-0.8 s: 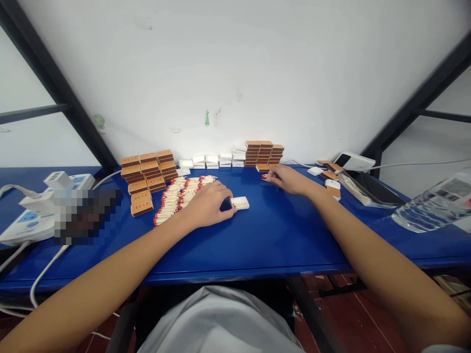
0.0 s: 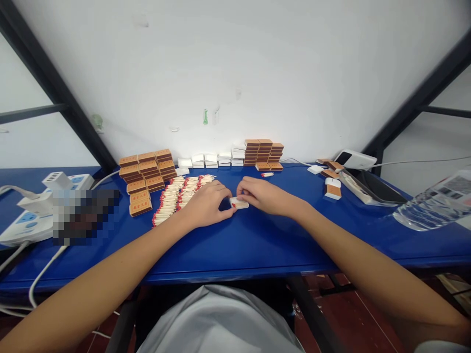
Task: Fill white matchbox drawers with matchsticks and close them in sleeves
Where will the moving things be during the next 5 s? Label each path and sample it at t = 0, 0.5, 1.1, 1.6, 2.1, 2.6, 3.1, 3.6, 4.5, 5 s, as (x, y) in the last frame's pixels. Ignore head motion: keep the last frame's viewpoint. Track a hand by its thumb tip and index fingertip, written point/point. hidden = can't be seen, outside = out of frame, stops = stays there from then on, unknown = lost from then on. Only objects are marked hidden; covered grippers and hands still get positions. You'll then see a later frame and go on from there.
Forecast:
red-tipped matchstick: hidden hidden hidden (268, 179) (242, 195) hidden hidden hidden hidden hidden
red-tipped matchstick: hidden hidden hidden hidden hidden hidden (268, 178) (244, 191) hidden hidden
right hand: (238, 198)/(241, 200) (267, 175)/(269, 178) (269, 179)/(272, 181) (266, 180)/(272, 183) (246, 193)/(249, 196) (247, 187)/(249, 191) (270, 178)/(273, 181) (249, 188)/(251, 192) (267, 177)/(266, 179) (265, 176)/(265, 178)

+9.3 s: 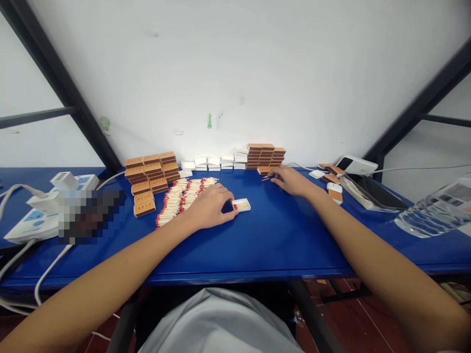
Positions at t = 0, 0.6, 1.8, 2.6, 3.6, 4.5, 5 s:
right hand: (271, 179)/(268, 179) (267, 181)/(269, 184) (266, 181)/(268, 183) (243, 203)/(243, 207) (269, 178)/(270, 178) (268, 178)/(268, 180) (267, 179)/(266, 181)

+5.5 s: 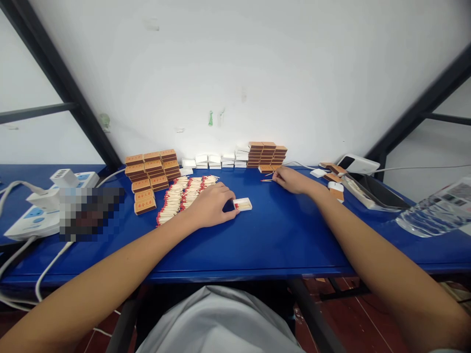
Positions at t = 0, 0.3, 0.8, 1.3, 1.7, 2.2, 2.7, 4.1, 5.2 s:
white matchbox drawer: (243, 204) (243, 204) (243, 204) (242, 204) (242, 204) (242, 204) (243, 205) (216, 175) (233, 195)
red-tipped matchstick: (266, 180) (265, 181) (264, 182) (255, 184) hidden hidden hidden hidden hidden
left hand: (238, 209)/(234, 205) (239, 210)/(234, 206) (239, 210)/(235, 206) (238, 210)/(235, 206) (238, 210)/(235, 205) (238, 209)/(235, 206) (239, 209)/(235, 205) (212, 180)/(208, 175) (228, 199)/(227, 194)
right hand: (273, 179)/(275, 183) (271, 180)/(273, 183) (263, 181)/(267, 183) (256, 183)/(260, 187) (244, 198)/(246, 202) (268, 176)/(265, 178) (268, 176)/(271, 180) (216, 207)/(218, 208) (235, 191)/(233, 194)

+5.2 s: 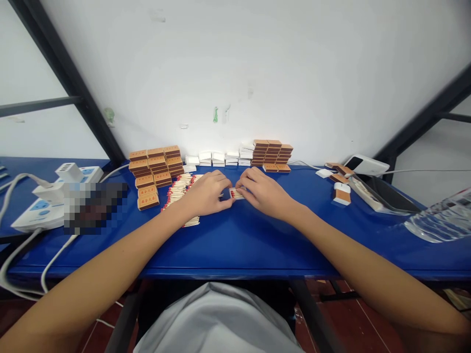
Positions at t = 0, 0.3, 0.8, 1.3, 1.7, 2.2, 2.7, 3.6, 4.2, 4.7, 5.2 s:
white matchbox drawer: (237, 193) (228, 179) (227, 178) (225, 177) (226, 177) (226, 178) (230, 184) (228, 178) (227, 179) (230, 185) (234, 189)
red-tipped matchstick: hidden hidden hidden hidden (211, 213) (213, 215) (233, 184) hidden hidden hidden hidden
left hand: (232, 197)/(230, 192) (223, 186)/(220, 180) (221, 182)/(218, 179) (220, 182)/(217, 179) (220, 182)/(217, 179) (221, 183)/(217, 179) (225, 189)/(223, 184) (222, 183)/(219, 179) (222, 183)/(218, 179) (225, 190)/(223, 186) (229, 194)/(227, 188)
right hand: (239, 188)/(237, 192) (230, 199)/(228, 201) (213, 213)/(212, 213) (216, 212)/(217, 214) (218, 214)/(219, 217) (217, 214)/(220, 217) (239, 184)/(239, 187) (217, 213)/(216, 212) (217, 211)/(218, 213) (240, 184)/(240, 186) (238, 186)/(239, 187)

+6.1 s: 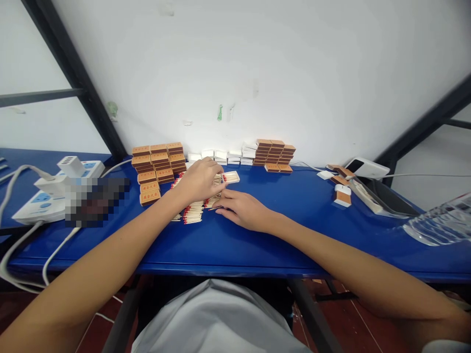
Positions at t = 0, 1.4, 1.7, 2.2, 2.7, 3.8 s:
right hand: (217, 211)/(213, 210) (218, 210)/(218, 213) (219, 210)/(220, 212) (215, 213)/(215, 212) (223, 206)/(224, 207) (220, 208)/(217, 207)

